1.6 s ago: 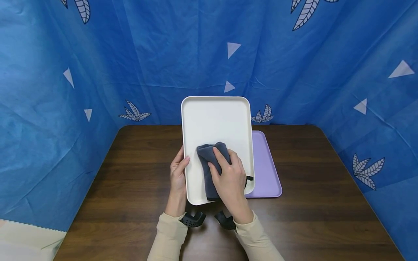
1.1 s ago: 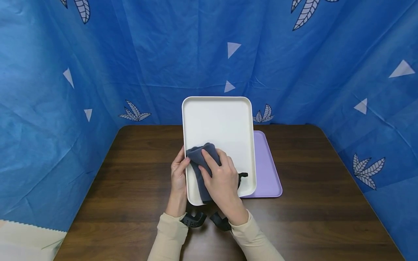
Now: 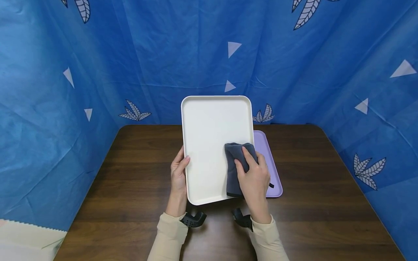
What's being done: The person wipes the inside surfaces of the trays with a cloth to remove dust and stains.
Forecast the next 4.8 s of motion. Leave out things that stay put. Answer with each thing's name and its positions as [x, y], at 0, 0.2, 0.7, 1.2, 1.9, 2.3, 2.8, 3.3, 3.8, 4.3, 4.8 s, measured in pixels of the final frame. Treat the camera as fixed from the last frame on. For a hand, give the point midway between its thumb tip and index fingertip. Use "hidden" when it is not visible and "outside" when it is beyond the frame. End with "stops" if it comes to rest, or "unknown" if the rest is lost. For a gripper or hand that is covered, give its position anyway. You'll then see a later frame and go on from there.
dark grey cloth: [241, 169] [242, 169] [233, 171] [214, 173] [209, 174] [223, 174] [242, 174] [240, 174] [225, 177] [207, 181] [209, 182]
right hand: [239, 155] [241, 154] [230, 157] [208, 160] [203, 164] [218, 162] [240, 161] [239, 161] [221, 164] [200, 171] [202, 172]

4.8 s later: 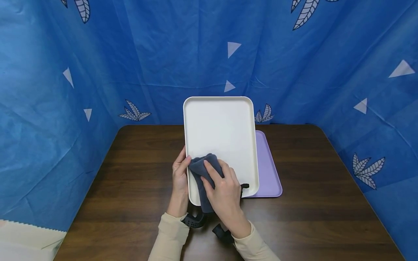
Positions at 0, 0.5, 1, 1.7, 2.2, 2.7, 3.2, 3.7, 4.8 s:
dark grey cloth: [209, 181] [222, 181] [241, 180] [241, 181] [224, 184] [208, 187] [212, 187] [231, 185] [239, 186]
right hand: [202, 171] [217, 169] [239, 167] [238, 168] [220, 171] [199, 177] [205, 177] [228, 173] [236, 172]

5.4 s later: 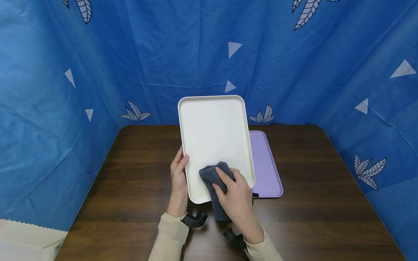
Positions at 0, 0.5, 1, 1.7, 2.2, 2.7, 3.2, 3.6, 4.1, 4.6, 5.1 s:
dark grey cloth: [221, 189] [212, 191] [223, 191] [247, 187] [244, 188] [230, 193] [212, 198] [210, 202] [210, 203] [222, 200] [247, 191]
right hand: [214, 178] [202, 182] [216, 180] [244, 173] [241, 174] [225, 180] [204, 186] [198, 190] [201, 191] [217, 187] [244, 178]

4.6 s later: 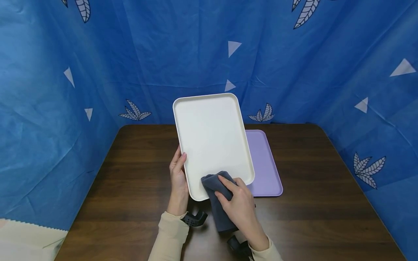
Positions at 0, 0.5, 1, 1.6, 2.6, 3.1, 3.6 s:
white tray: [214, 146] [214, 146] [212, 146] [190, 151] [188, 159] [187, 160] [187, 162]
dark grey cloth: [222, 199] [247, 190] [264, 183] [297, 176] [300, 177] [303, 178] [305, 175]
left hand: [183, 147] [184, 147] [181, 147] [158, 151] [162, 153] [161, 154] [158, 161]
right hand: [217, 187] [244, 177] [263, 170] [298, 163] [301, 165] stops

